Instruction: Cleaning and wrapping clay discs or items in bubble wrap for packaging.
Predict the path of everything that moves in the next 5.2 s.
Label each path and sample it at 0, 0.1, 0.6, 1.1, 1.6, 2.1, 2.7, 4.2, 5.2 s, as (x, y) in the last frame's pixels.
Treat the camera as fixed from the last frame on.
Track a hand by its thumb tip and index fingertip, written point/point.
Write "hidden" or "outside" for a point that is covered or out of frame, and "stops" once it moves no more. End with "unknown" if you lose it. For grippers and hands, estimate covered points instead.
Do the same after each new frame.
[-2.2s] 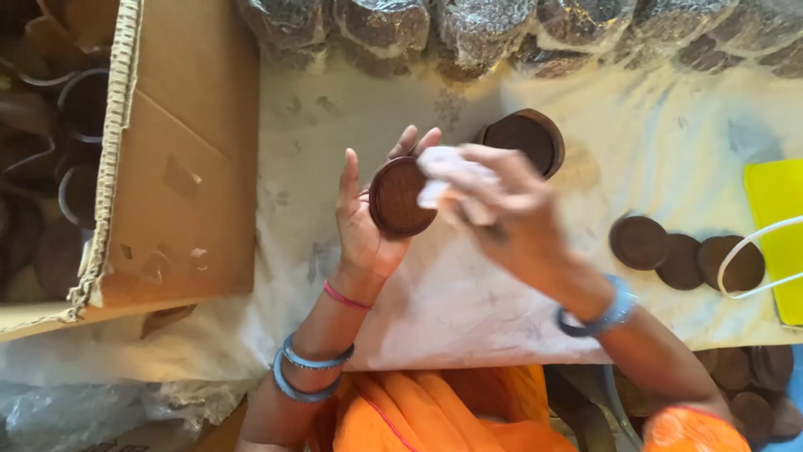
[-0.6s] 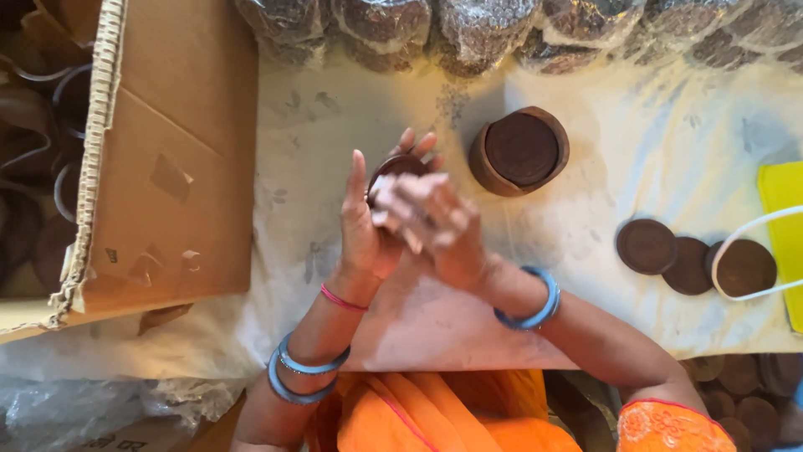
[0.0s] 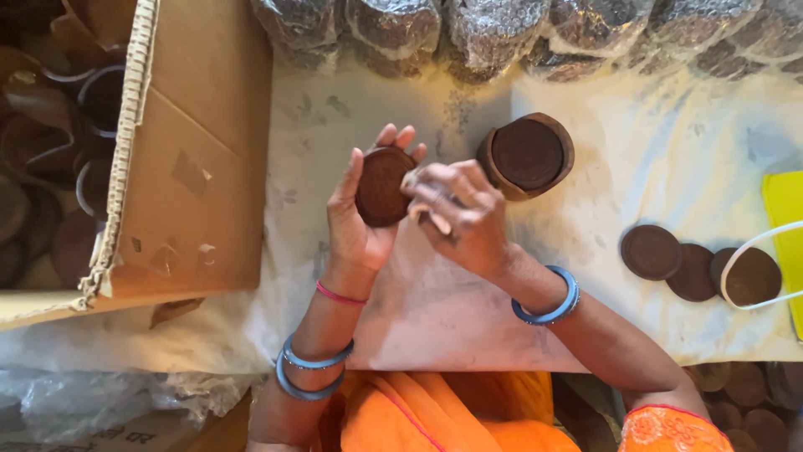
brown round disc: (385, 186) (394, 189) (393, 191) (405, 197) (385, 183) (407, 189) (369, 171) (383, 188) (394, 181)
pale pink wiping cloth: (427, 203) (430, 184) (421, 179) (423, 173) (407, 217) (399, 202) (399, 215) (419, 230) (399, 217)
left hand: (350, 152)/(390, 127) (364, 155)/(399, 130) (360, 156)/(410, 135) (361, 158)/(427, 141) (344, 152)/(387, 123) (367, 157)/(430, 145) (318, 152)/(340, 126) (340, 160)/(361, 143) (336, 162)/(384, 124)
right hand: (420, 216)/(404, 192) (433, 196)/(417, 166) (419, 190)/(412, 152) (423, 193)/(408, 159) (407, 239)/(390, 225) (397, 229)/(380, 197) (403, 246)/(381, 223) (416, 212)/(416, 189) (387, 238)/(371, 204)

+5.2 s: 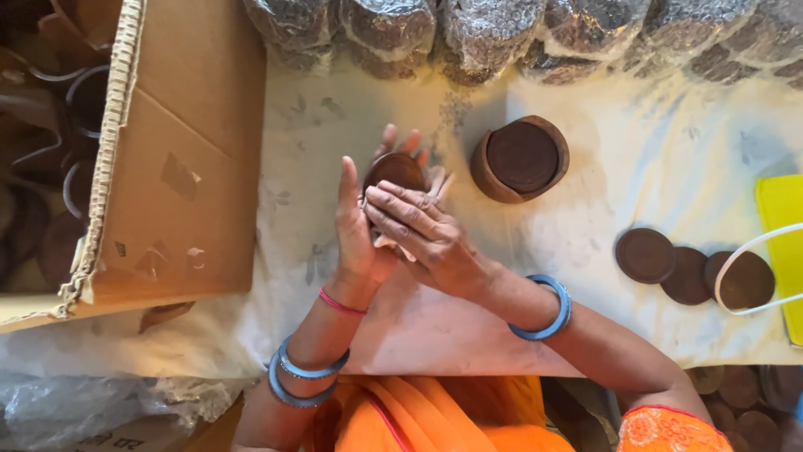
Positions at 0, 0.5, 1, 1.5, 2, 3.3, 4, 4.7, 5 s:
brown round disc: (394, 183) (402, 184) (385, 174) (426, 158) (407, 182) (539, 152) (548, 155) (533, 173) (528, 172)
pale pink wiping cloth: (399, 220) (400, 223) (418, 223) (463, 183) (461, 200) (609, 137) (592, 145) (575, 160) (577, 190)
round brown holder with stacked discs: (519, 159) (519, 159) (519, 159) (519, 159) (519, 159) (549, 159) (558, 160) (540, 179) (535, 178)
left hand: (336, 164)/(385, 127) (342, 164)/(396, 131) (338, 162)/(355, 117) (401, 183)/(408, 169) (390, 176)/(393, 162) (535, 162)/(518, 118) (540, 208)/(530, 109) (519, 221)/(503, 107) (518, 220)/(504, 114)
right hand: (386, 240)/(371, 206) (389, 243)/(373, 207) (414, 205)/(410, 181) (458, 164)/(456, 141) (447, 186)/(452, 158) (619, 113)/(632, 106) (590, 124)/(601, 116) (562, 148)/(564, 144) (564, 178)/(572, 165)

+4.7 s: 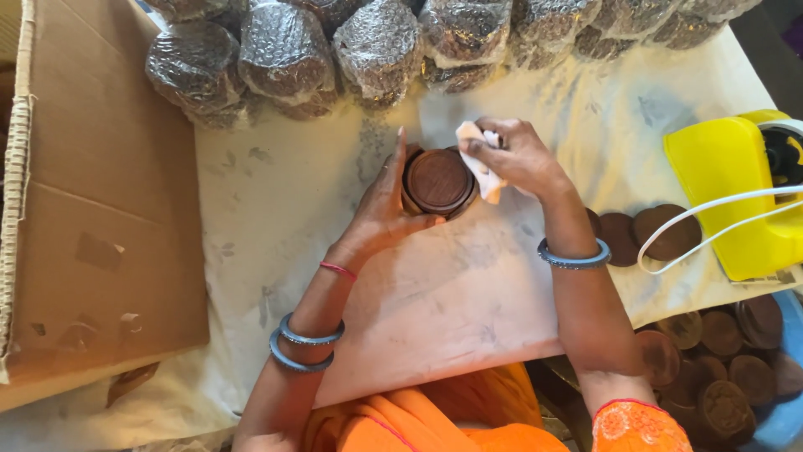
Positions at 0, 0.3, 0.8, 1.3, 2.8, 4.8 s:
brown round disc: (439, 178) (437, 178) (436, 186) (434, 184) (418, 180) (403, 179)
pale pink wiping cloth: (481, 157) (489, 183) (447, 160) (445, 221) (568, 156) (568, 156)
round brown holder with stacked discs: (439, 183) (436, 183) (434, 190) (434, 189) (424, 185) (410, 184)
left hand: (441, 225)/(395, 128) (441, 224)/(400, 133) (434, 232)/(391, 127) (433, 233)/(400, 131) (415, 271)/(376, 216) outside
right hand: (457, 150)/(465, 146) (466, 177)/(477, 162) (435, 156)/(435, 126) (445, 236)/(434, 217) (447, 222)/(449, 138) (434, 219)/(432, 142)

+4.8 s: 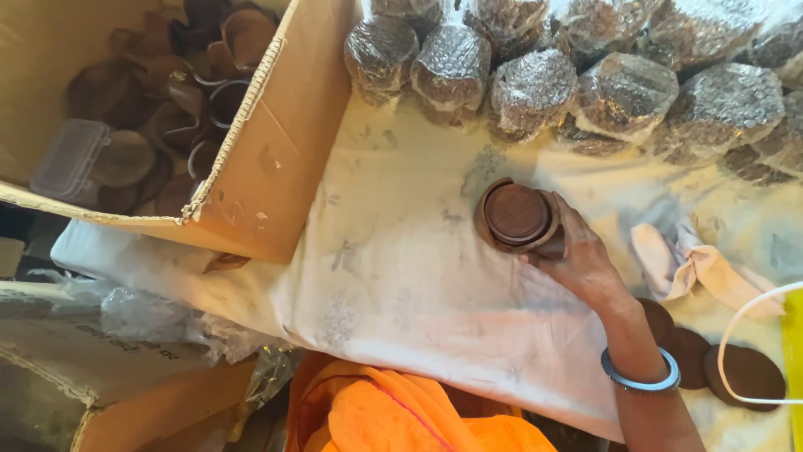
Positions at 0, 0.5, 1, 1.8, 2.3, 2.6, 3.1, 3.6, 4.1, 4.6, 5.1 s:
brown round disc: (516, 212) (514, 212) (517, 210) (536, 202) stops
round brown holder with stacked discs: (518, 220) (516, 218) (520, 216) (532, 210) stops
bubble wrap sheet: hidden hidden hidden (119, 403) (143, 427) (237, 370) (462, 208) (510, 179) (497, 172) (538, 176) (527, 175)
right hand: (524, 259)/(554, 193) (524, 261)/(555, 193) (527, 259)/(556, 192) (364, 314)/(339, 251) (228, 380)/(221, 363) (322, 294)/(315, 288) (540, 236)/(529, 218) (590, 217)/(580, 211) (533, 238)/(549, 213) (645, 201)/(640, 202) (610, 209)/(619, 187)

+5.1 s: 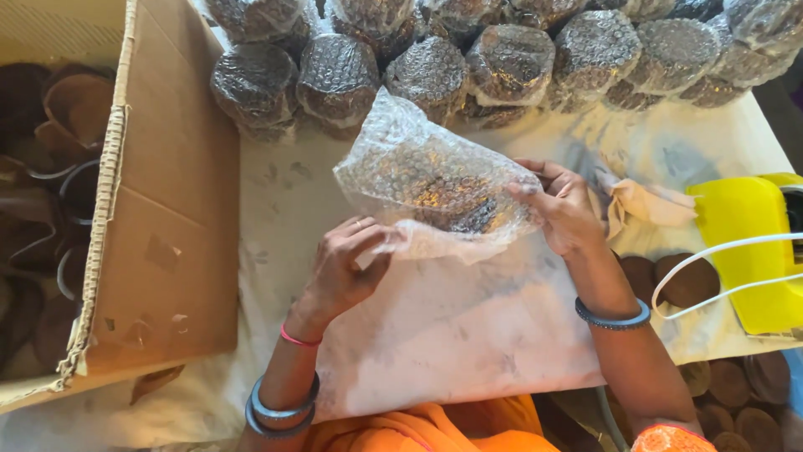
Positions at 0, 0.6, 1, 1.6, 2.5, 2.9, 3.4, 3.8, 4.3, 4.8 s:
bubble wrap sheet: (433, 182) (408, 146) (364, 196) (396, 257) (381, 255) (380, 269) (419, 187) (440, 173) (422, 170) (442, 182)
left hand: (392, 255)/(390, 242) (400, 255)/(396, 214) (365, 249)/(373, 242) (390, 280)/(418, 266) (346, 247)/(382, 224) (342, 251)/(382, 234) (331, 227)/(374, 208) (372, 238)/(370, 250) (340, 218)/(354, 230) (393, 236)/(373, 253)
right hand: (517, 188)/(517, 164) (508, 203)/(510, 165) (453, 268)/(455, 208) (461, 265)/(441, 247) (450, 270)/(438, 239) (468, 274)/(414, 219) (534, 199)/(534, 184) (557, 161)/(558, 166) (548, 163)/(549, 167) (554, 159)/(556, 156)

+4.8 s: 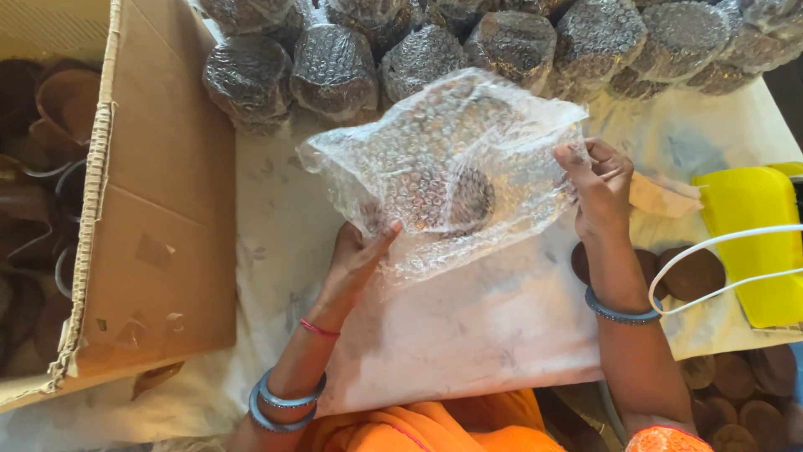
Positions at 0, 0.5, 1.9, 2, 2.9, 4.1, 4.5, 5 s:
bubble wrap sheet: (445, 173) (449, 186) (458, 189) (463, 190) (457, 191) (444, 205) (456, 204) (458, 211)
left hand: (395, 229)/(375, 247) (381, 215)/(377, 215) (423, 217)/(431, 200) (459, 222)/(470, 207) (483, 251)/(474, 166) (344, 287)/(315, 221) (483, 230)/(475, 164) (480, 241)/(466, 167)
right hand: (561, 150)/(563, 146) (552, 186)/(565, 154) (519, 172)/(540, 154) (520, 172)/(543, 152) (470, 186)/(467, 150) (469, 260)/(476, 167) (477, 258)/(492, 168) (537, 322)/(536, 302)

